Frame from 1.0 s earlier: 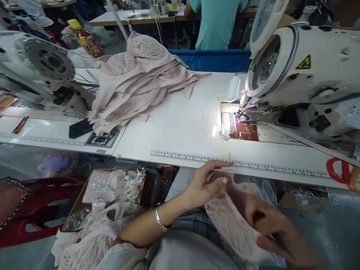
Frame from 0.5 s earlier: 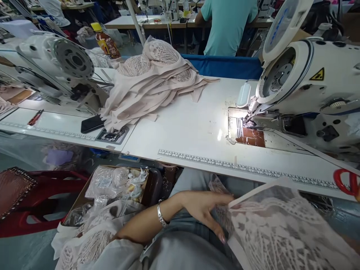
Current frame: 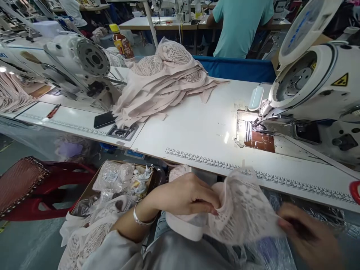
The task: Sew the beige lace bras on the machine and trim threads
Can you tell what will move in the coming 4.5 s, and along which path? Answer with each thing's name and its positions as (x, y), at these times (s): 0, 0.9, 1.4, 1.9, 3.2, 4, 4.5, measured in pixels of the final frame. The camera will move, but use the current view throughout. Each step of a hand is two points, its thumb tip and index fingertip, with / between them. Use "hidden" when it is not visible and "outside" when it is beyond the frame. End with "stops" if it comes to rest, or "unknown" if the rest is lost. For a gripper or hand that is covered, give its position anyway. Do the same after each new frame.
beige lace bra: (228, 210) (204, 215) (204, 209) (197, 204) (196, 192) (174, 169) (174, 168)
black thread snips: hidden (234, 227) (252, 211) (259, 202) (261, 190) (217, 164) (217, 172)
left hand: (219, 211)/(216, 217) (196, 213)/(190, 212) unknown
right hand: (280, 219)/(280, 218) (224, 225)/(228, 226) (237, 212)/(239, 210) (248, 194)/(243, 198) (251, 197)/(245, 199) (216, 162)/(217, 163) (225, 168)/(215, 165)

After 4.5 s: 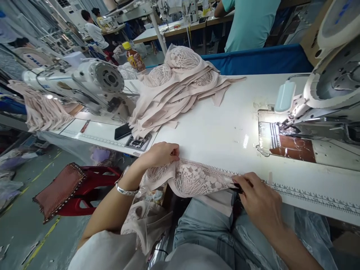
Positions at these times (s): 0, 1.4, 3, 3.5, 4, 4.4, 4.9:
beige lace bra: (188, 180) (224, 201) (205, 205) stops
beige lace bra: (145, 219) (145, 219) (145, 219) outside outside (167, 239) (176, 227)
black thread snips: (237, 187) (303, 210) hidden hidden (238, 225) (221, 226) (227, 220)
left hand: (177, 158)/(174, 158) (211, 187)/(213, 191) (150, 208)/(156, 206) (101, 267)/(91, 262) (116, 220)/(135, 202) (180, 221)/(195, 196) (192, 222)/(200, 204)
right hand: (247, 183)/(235, 178) (305, 200)/(283, 181) unknown

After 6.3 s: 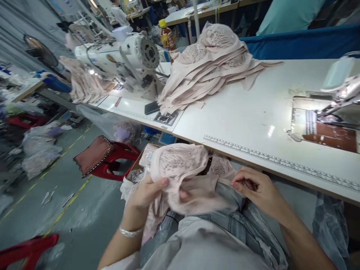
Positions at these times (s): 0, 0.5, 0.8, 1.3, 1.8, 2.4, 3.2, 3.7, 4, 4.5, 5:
beige lace bra: (183, 176) (148, 203) (147, 205) (146, 209) stops
beige lace bra: hidden hidden hidden (129, 183) (134, 172) (218, 169) (219, 172) (219, 173) (219, 173) (166, 189) (108, 204)
black thread snips: (248, 184) (247, 184) (245, 185) (245, 186) (237, 186) (251, 181) (258, 180) (257, 179) (256, 179) (235, 198) (237, 196)
left hand: (167, 182)/(177, 180) (144, 212)/(137, 208) (134, 197)/(132, 196) (149, 177)/(147, 176) (123, 151)/(128, 155) (212, 172)/(215, 166) (213, 176)/(211, 159) (215, 177)/(213, 161) (213, 177)/(211, 160) (152, 189)/(156, 188) (132, 190)/(125, 192)
right hand: (231, 180)/(232, 187) (233, 183)/(233, 187) (230, 184)/(231, 188) (232, 184)/(233, 188) (225, 183)/(228, 189) (236, 172)/(234, 171) (239, 175)/(234, 176) (239, 173)/(235, 180) (239, 173)/(235, 180) (238, 197)/(226, 198) (233, 197)/(226, 196)

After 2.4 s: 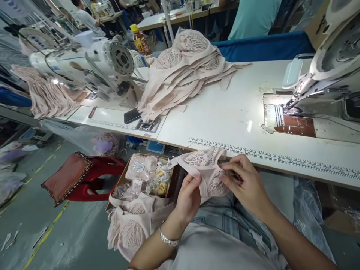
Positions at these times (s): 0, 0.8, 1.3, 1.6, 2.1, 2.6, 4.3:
beige lace bra: (205, 171) (207, 173) (207, 175) (207, 175) (154, 203) (89, 232) hidden
black thread snips: (236, 178) (243, 176) (242, 174) (241, 174) (226, 197) (228, 194) (337, 149)
left hand: (199, 175)/(202, 169) (201, 179)/(199, 162) (203, 180)/(200, 163) (202, 180)/(199, 163) (138, 206)/(143, 203) (119, 209)/(110, 214) (203, 11)/outside
right hand: (222, 172)/(220, 171) (225, 173)/(222, 175) (225, 171)/(223, 179) (225, 172)/(223, 179) (229, 195)/(218, 198) (224, 195)/(218, 196) (294, 137)/(274, 138)

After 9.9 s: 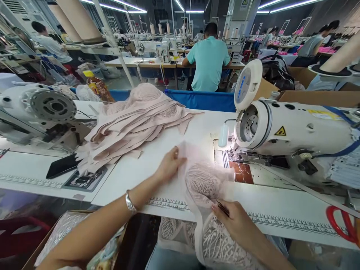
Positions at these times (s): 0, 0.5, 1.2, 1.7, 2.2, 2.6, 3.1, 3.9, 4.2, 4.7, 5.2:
beige lace bra: (209, 206) (245, 205) (238, 200) (239, 201) (238, 201) (238, 202) (238, 202) (236, 193) (233, 192) (235, 191) (234, 188)
black thread snips: (223, 209) (260, 195) (241, 169) (238, 173) (233, 175) (232, 175) (232, 174) (232, 169) (244, 180) (248, 184) (242, 179)
left hand: (189, 158)/(185, 152) (236, 202)/(241, 188) (233, 186)/(231, 169) (234, 188)/(232, 167) (232, 187)/(234, 168) (232, 186)/(231, 165) (233, 183)/(230, 164) (222, 168)/(224, 173) (226, 177)/(224, 175) (229, 179)/(229, 177) (230, 180)/(228, 173)
right hand: (212, 205)/(224, 218) (254, 198)/(261, 204) (238, 168)/(241, 171) (239, 171)/(237, 171) (240, 172)/(231, 164) (242, 173)/(231, 163) (240, 173)/(232, 167) (243, 168)/(232, 166) (244, 177)/(241, 179) (251, 182)/(239, 169) (249, 181)/(233, 165)

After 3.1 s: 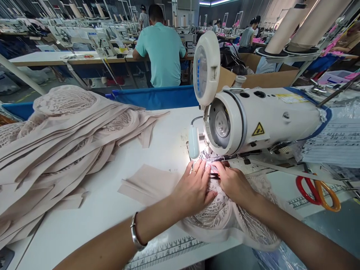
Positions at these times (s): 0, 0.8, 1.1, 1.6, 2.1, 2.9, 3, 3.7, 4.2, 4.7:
beige lace bra: (228, 210) (223, 201) (220, 201) (222, 198) (220, 195) (220, 189) (220, 189) (220, 186) (218, 181) (216, 176)
black thread snips: (214, 176) (213, 172) (227, 184) (232, 184) (225, 179) (227, 177) (227, 177) (234, 184) (228, 175) (228, 174)
left hand: (217, 190)/(210, 167) (202, 177)/(206, 181) (209, 186)/(207, 182) (212, 188)/(212, 183) (214, 190)/(210, 179) (215, 192)/(208, 175) (215, 191)/(210, 173) (219, 195)/(212, 170) (216, 190)/(208, 168) (199, 176)/(207, 172)
right hand: (222, 173)/(213, 168) (223, 168)/(212, 169) (227, 180)/(224, 182) (235, 180)/(220, 170) (232, 180)/(213, 166) unknown

